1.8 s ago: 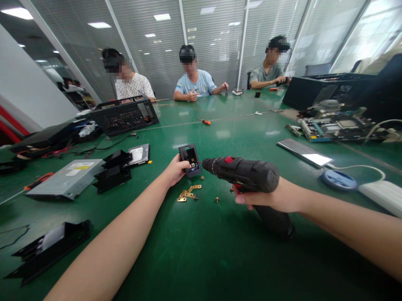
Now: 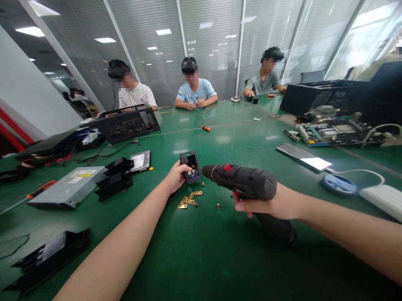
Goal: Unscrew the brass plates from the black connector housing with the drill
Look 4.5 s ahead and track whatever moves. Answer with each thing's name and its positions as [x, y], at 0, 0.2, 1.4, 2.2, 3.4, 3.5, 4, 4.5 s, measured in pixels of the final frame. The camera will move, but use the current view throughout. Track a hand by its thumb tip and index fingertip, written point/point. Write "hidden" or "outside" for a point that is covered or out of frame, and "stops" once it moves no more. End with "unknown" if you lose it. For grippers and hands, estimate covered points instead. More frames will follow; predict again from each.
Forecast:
right hand: [234, 212]/[223, 192] [233, 212]/[226, 194] [232, 211]/[220, 177] [234, 212]/[223, 190] [232, 210]/[221, 179] [233, 211]/[221, 179] [233, 211]/[219, 180] [232, 212]/[223, 192]

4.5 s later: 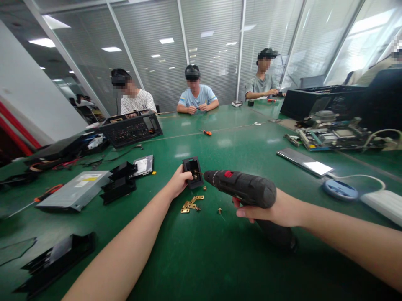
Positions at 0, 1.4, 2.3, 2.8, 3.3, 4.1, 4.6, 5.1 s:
right hand: [234, 217]/[225, 196] [235, 216]/[225, 197] [234, 216]/[221, 182] [234, 218]/[221, 190] [234, 218]/[222, 188] [235, 218]/[230, 203] [235, 218]/[237, 208] [234, 218]/[224, 196]

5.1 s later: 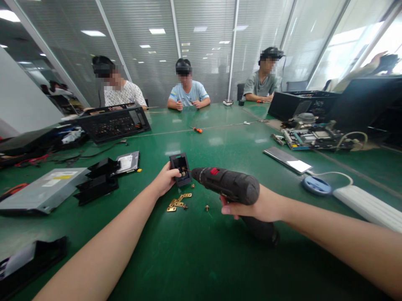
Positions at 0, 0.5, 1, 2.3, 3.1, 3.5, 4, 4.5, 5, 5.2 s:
right hand: [220, 215]/[212, 194] [220, 215]/[213, 195] [222, 216]/[215, 195] [221, 215]/[209, 186] [221, 215]/[210, 190] [223, 216]/[210, 188] [226, 215]/[209, 178] [226, 214]/[211, 187] [226, 213]/[210, 183] [226, 213]/[210, 183]

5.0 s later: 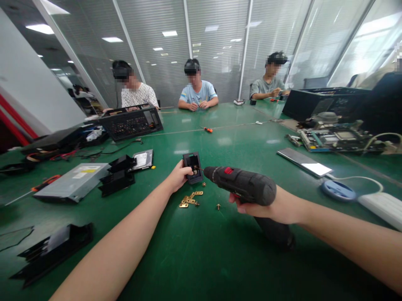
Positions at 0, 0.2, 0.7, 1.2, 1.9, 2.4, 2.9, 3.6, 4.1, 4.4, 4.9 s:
right hand: [239, 211]/[222, 181] [239, 212]/[222, 181] [239, 212]/[225, 187] [238, 211]/[225, 186] [239, 211]/[229, 193] [238, 213]/[222, 184] [238, 214]/[222, 181] [236, 213]/[232, 197] [238, 215]/[225, 195] [239, 220]/[223, 193] [256, 212]/[234, 197]

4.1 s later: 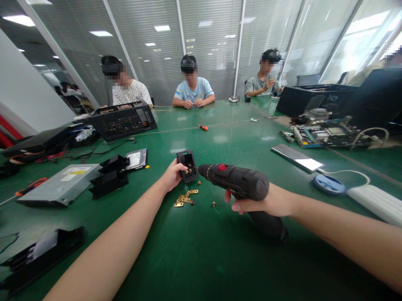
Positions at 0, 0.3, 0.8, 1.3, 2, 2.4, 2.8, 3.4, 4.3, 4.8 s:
right hand: [232, 213]/[220, 193] [234, 218]/[218, 191] [250, 209]/[229, 195] [258, 211]/[231, 198] [255, 214]/[233, 201] [256, 212]/[232, 200] [258, 214]/[232, 201] [257, 212]/[232, 202] [260, 208]/[229, 195] [260, 208]/[230, 197]

